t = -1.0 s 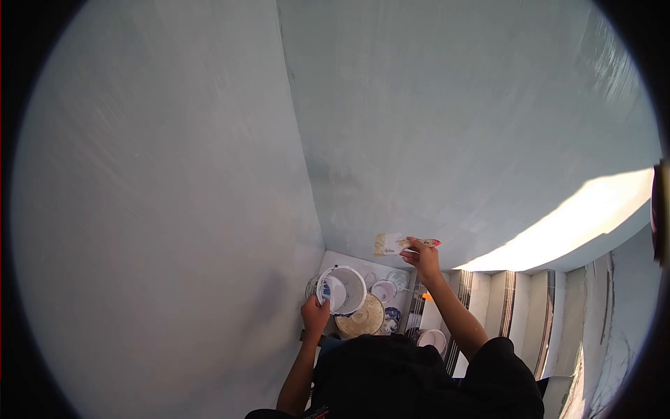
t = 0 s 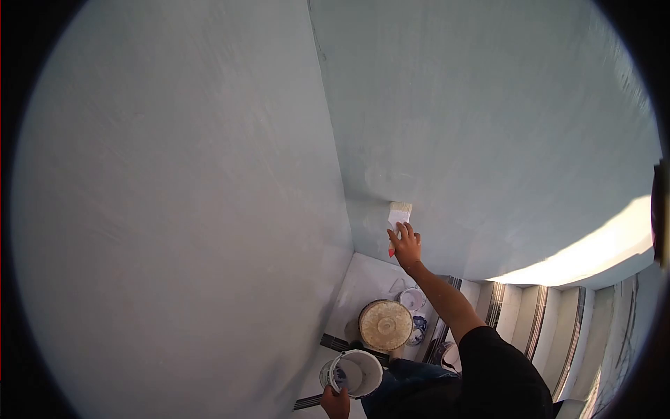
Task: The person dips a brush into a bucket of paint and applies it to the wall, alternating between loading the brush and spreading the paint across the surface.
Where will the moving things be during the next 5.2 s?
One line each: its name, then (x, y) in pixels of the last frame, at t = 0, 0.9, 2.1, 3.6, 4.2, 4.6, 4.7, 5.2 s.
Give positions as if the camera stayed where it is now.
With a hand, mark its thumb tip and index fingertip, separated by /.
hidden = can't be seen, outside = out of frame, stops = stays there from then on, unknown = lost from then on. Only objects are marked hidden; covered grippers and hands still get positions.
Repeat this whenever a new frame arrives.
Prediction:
paint brush with red-tipped handle: (398, 223) (495, 338) (426, 331) (379, 285) (377, 268) (374, 269) stops
small white paint bucket: (353, 374) (419, 334) (399, 333) (370, 294) (370, 275) (370, 274) (370, 274) (367, 283)
left hand: (344, 386)/(338, 389) (395, 338)/(386, 348) (385, 341)/(376, 350) (367, 299)/(365, 304) (364, 279)/(364, 285) (364, 279)/(365, 285) (364, 279)/(365, 284) (365, 289)/(364, 295)
right hand: (395, 239)/(391, 230) (510, 333)/(502, 330) (426, 336)/(423, 331) (383, 285)/(380, 284) (379, 267)/(377, 266) stops

